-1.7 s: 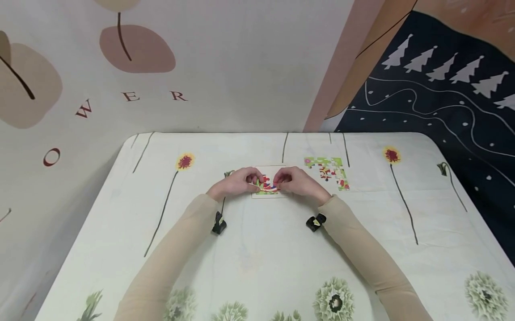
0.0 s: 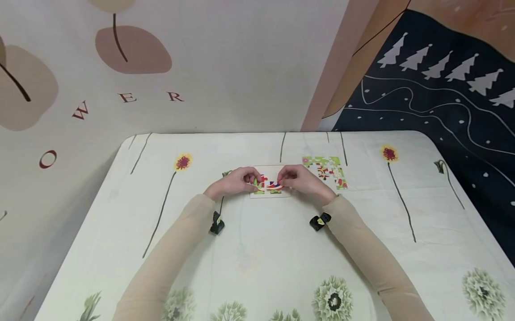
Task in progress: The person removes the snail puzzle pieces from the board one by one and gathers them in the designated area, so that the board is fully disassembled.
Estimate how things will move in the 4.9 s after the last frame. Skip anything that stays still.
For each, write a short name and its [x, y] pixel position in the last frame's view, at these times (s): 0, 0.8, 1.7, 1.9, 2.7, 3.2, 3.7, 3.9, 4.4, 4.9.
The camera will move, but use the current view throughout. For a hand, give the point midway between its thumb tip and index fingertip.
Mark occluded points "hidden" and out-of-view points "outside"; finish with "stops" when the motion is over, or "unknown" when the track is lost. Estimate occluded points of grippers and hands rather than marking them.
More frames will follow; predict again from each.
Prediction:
puzzle piece with purple and orange stripes: [274, 187] [282, 186] [292, 185] [295, 185] [311, 183] [320, 184] [326, 184] stops
right hand: [272, 182] [281, 180] [291, 180] [294, 179] [310, 177] [318, 179] [324, 179] stops

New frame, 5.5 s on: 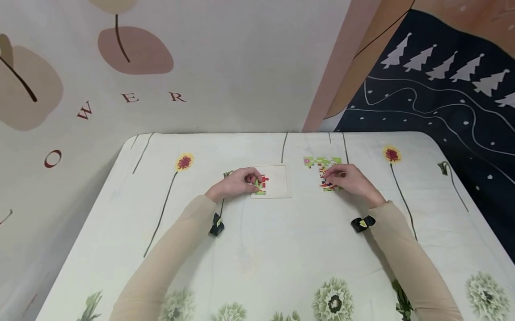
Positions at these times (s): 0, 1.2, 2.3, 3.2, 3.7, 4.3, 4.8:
green puzzle piece with red patch: [262, 179] [262, 179] [260, 180] [263, 178] [269, 177] [287, 174] [298, 172]
right hand: [319, 178] [277, 179] [258, 176] [259, 173] [265, 172] [283, 170] [295, 168]

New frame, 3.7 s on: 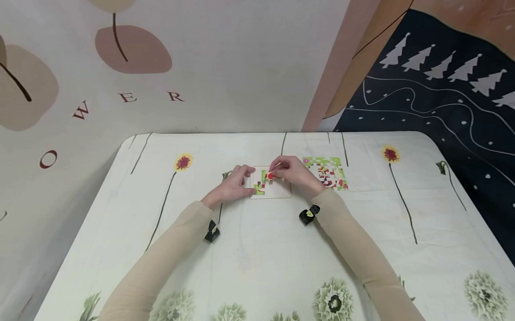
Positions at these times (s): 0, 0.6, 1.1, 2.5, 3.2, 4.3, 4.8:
green puzzle piece with red patch: [268, 177] [286, 174] [297, 172] [311, 171] stops
right hand: [264, 172] [282, 169] [294, 168] [307, 167] [306, 167] [305, 173] [304, 172]

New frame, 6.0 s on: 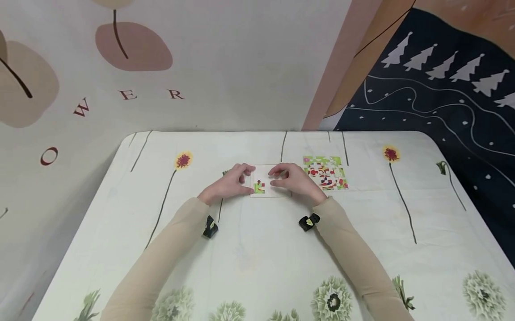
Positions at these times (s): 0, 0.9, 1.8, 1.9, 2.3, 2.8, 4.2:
green corner puzzle piece: [259, 188] [259, 188] [271, 184] [274, 183] [279, 182] [288, 181] [311, 183]
right hand: [263, 179] [256, 186] [267, 179] [269, 179] [276, 177] [285, 177] [308, 179]

